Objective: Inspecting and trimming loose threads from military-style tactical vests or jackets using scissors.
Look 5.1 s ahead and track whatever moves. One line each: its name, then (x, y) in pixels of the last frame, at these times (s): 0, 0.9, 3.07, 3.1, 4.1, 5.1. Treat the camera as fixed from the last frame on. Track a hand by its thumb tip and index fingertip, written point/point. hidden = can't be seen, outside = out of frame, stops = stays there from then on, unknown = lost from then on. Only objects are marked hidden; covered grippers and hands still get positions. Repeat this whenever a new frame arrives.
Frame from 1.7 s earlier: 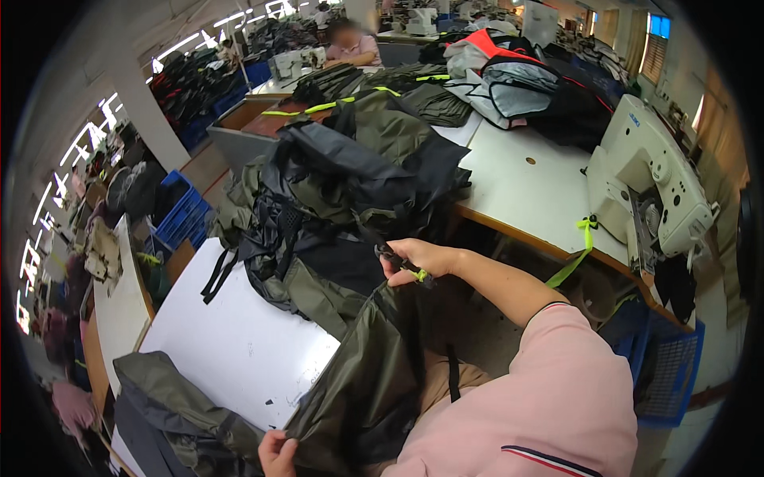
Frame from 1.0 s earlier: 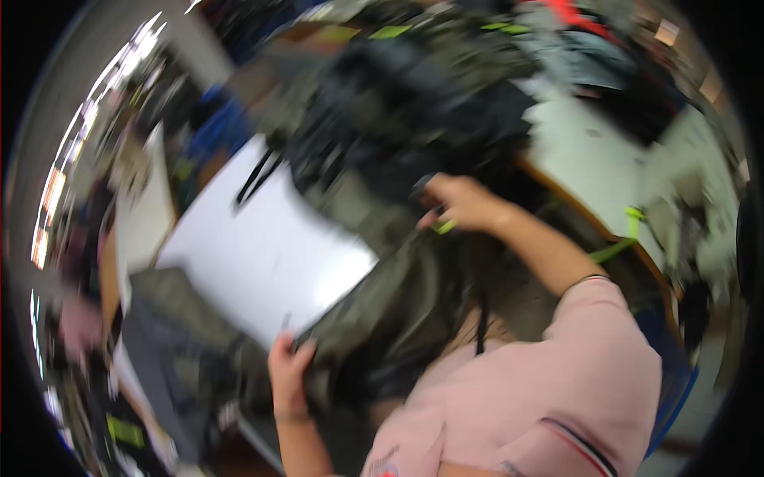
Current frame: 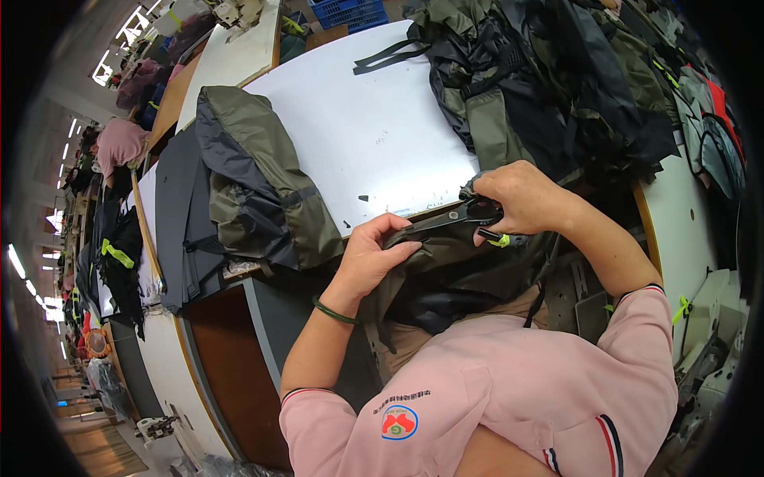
black scissors with neon ribbon: (460, 215) (542, 270) (557, 231) (555, 229) (557, 244) (585, 163)
olive and black fabric piece: (448, 272) (464, 226) (441, 234) (440, 235) (437, 235) (390, 261)
left hand: (418, 247)/(414, 234) (460, 247)/(468, 228) (505, 263)/(510, 245) (506, 262)/(510, 243) (512, 263)/(517, 248) (300, 297)/(301, 279)
right hand: (482, 239)/(499, 203) (526, 279)/(542, 265) (544, 256)/(555, 234) (548, 253)/(562, 228) (573, 255)/(591, 242) (589, 162)/(584, 158)

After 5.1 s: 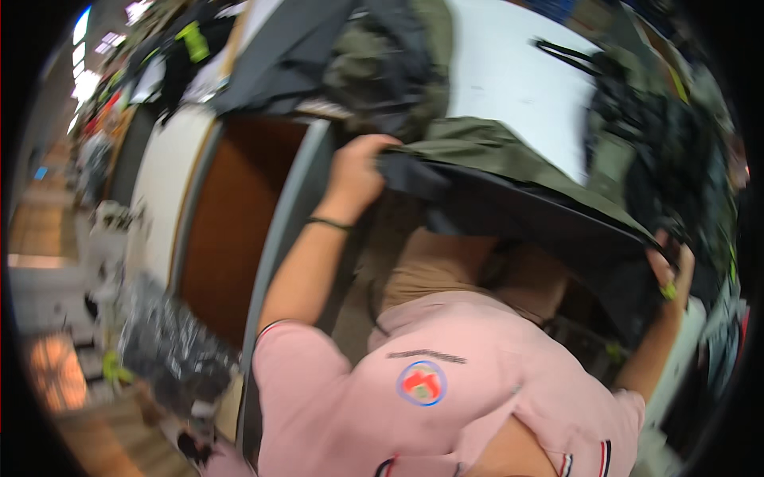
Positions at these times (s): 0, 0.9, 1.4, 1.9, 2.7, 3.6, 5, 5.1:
black scissors with neon ribbon: (668, 248) (642, 277) (665, 265) (659, 222) (640, 157) hidden (646, 251) (621, 239)
olive and black fabric piece: (507, 185) (528, 212) (529, 210) outside (411, 36) (397, 49) stops
olive and black fabric piece: (615, 161) (615, 161) (615, 161) (615, 161) (615, 161) (708, 211) (569, 207) (575, 208)
left hand: (382, 161)/(398, 146) (466, 242)/(476, 224) (485, 205)/(482, 199) unknown
right hand: (671, 250)/(670, 244) (624, 293)/(631, 286) (668, 258)/(665, 255) unknown

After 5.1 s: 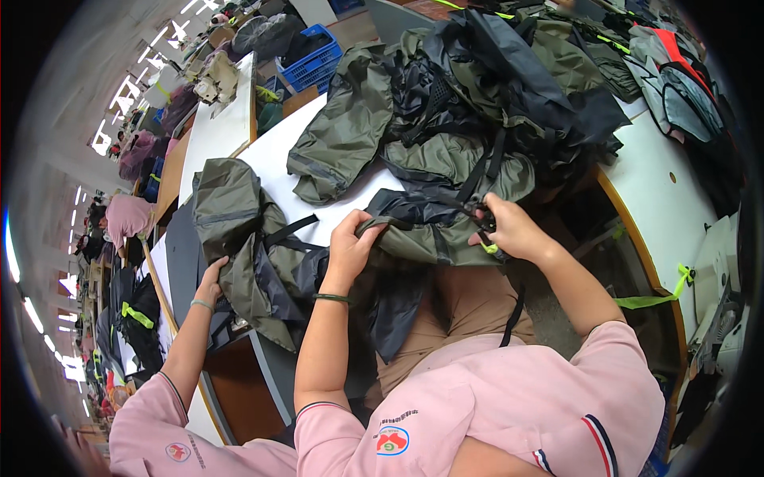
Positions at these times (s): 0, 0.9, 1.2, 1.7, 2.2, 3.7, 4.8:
black scissors with neon ribbon: (477, 216) (540, 162) (525, 198) (474, 230) (504, 219) (509, 218) (431, 272)
olive and black fabric piece: (424, 242) (396, 276) (432, 272) (424, 287) (430, 289) (442, 292) (415, 307)
left hand: (381, 227)/(373, 228) (310, 287)/(290, 275) (375, 279)/(368, 274) (392, 283)/(381, 274) (379, 306)/(373, 299) (401, 317)/(397, 308) (403, 308)/(398, 303)
right hand: (475, 238)/(486, 215) (503, 205)/(515, 179) (507, 220)/(513, 205) (479, 254)/(475, 230) (502, 241)/(505, 218) (509, 237)/(509, 216) (459, 285)/(462, 248)

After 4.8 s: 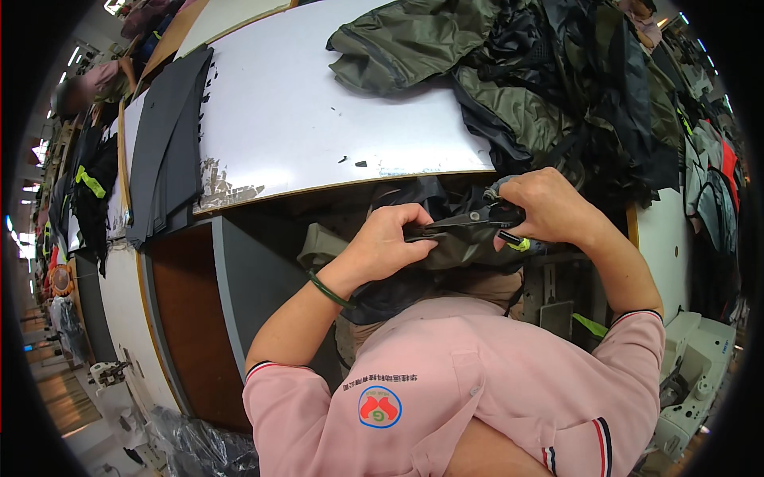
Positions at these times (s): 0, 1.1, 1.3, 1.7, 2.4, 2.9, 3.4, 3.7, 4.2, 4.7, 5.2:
black scissors with neon ribbon: (477, 217) (544, 191) (556, 202) (583, 205) (504, 214) (531, 194) (542, 218) (541, 219) (541, 219) (552, 213) (537, 211)
olive and black fabric piece: (442, 248) (405, 141) (415, 142) (430, 151) (412, 154) (419, 160) (416, 168) (416, 170) (418, 169) (411, 169) (417, 189)
left hand: (432, 245)/(426, 236) (455, 180)/(461, 168) (461, 185)/(463, 173) (457, 197)/(455, 188) (453, 199)/(457, 189) (485, 217)/(494, 199) (491, 220)/(498, 209) (494, 225)/(502, 213) (495, 223)/(501, 214) (495, 227)/(500, 219) (361, 220)/(358, 214)
right hand: (503, 245)/(521, 208) (518, 195)/(526, 188) (527, 203)/(533, 189) (563, 200)/(581, 195) (501, 225)/(512, 207) (515, 223)/(522, 208) (556, 238)/(573, 214) (556, 236)/(574, 218) (561, 232)/(579, 224) (541, 235)/(560, 219) (530, 226)/(541, 216)

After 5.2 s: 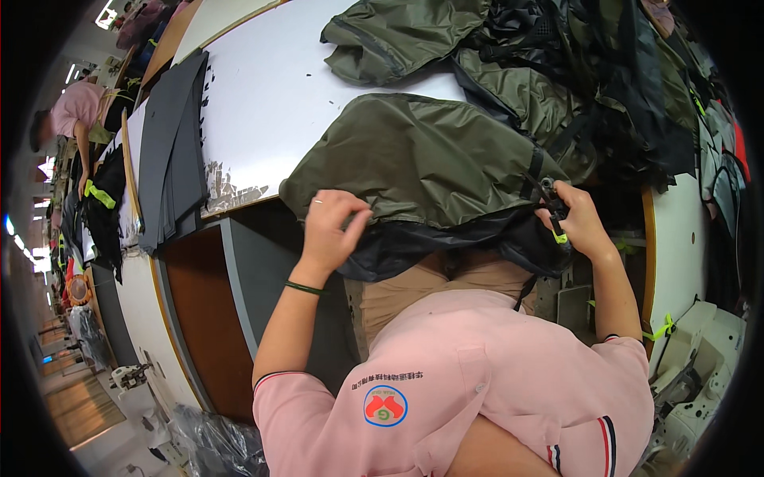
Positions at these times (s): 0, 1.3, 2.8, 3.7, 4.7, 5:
black scissors with neon ribbon: (550, 199) outside (537, 187) (439, 180) (554, 189) (574, 177)
olive and black fabric piece: (424, 179) (196, 138) (243, 149) stops
olive and black fabric piece: (400, 36) (400, 36) (456, 177) (423, 237) (438, 213) (455, 204)
left hand: (366, 214)/(363, 209) (66, 238)/(52, 221) (350, 178)/(334, 171) (367, 207)/(364, 189) (322, 167)/(324, 159) (309, 158)/(310, 152)
right hand: (542, 215)/(555, 205) (281, 31)/(290, 12) (524, 207)/(542, 186) (458, 217)/(481, 166) (536, 208)/(553, 185) (552, 188)/(563, 178)

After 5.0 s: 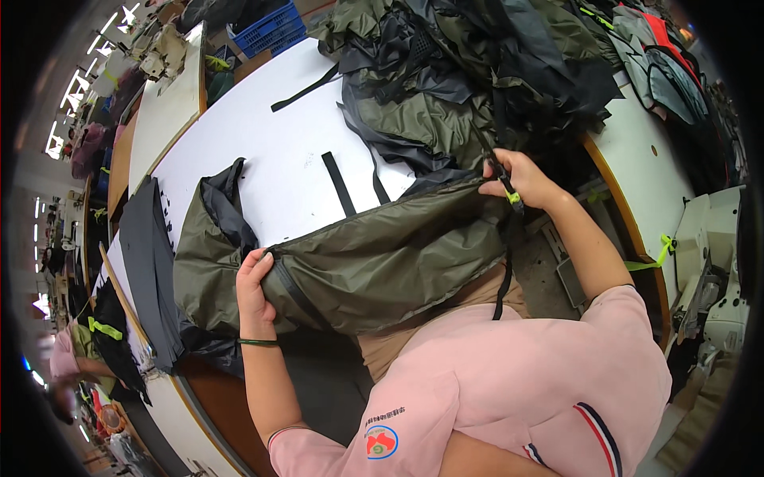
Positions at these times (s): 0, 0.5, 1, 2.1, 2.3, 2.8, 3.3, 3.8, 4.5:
black scissors with neon ribbon: (499, 173) (456, 91) (452, 74) (458, 33) (368, 134) (526, 70) (552, 49) (466, 135) (492, 152)
olive and black fabric piece: (388, 256) (350, 199) (335, 177) (233, 197) stops
olive and black fabric piece: hidden hidden hidden outside (460, 43) (413, 68) (294, 177) (337, 196) (376, 221)
left hand: (268, 257)/(268, 252) (234, 168)/(232, 164) (211, 152)/(208, 150) (296, 198)/(312, 180) (336, 111)/(367, 109) (339, 57)/(345, 58) (223, 276)/(236, 257) (302, 210)/(303, 183) (304, 163)/(302, 168)
right hand: (483, 193)/(490, 179) (450, 107)/(458, 92) (441, 90)/(452, 76) (467, 54)/(473, 36) (406, 130)/(411, 110) (517, 73)/(535, 68) (542, 55)/(556, 53) (465, 147)/(467, 132) (482, 186)/(481, 164)

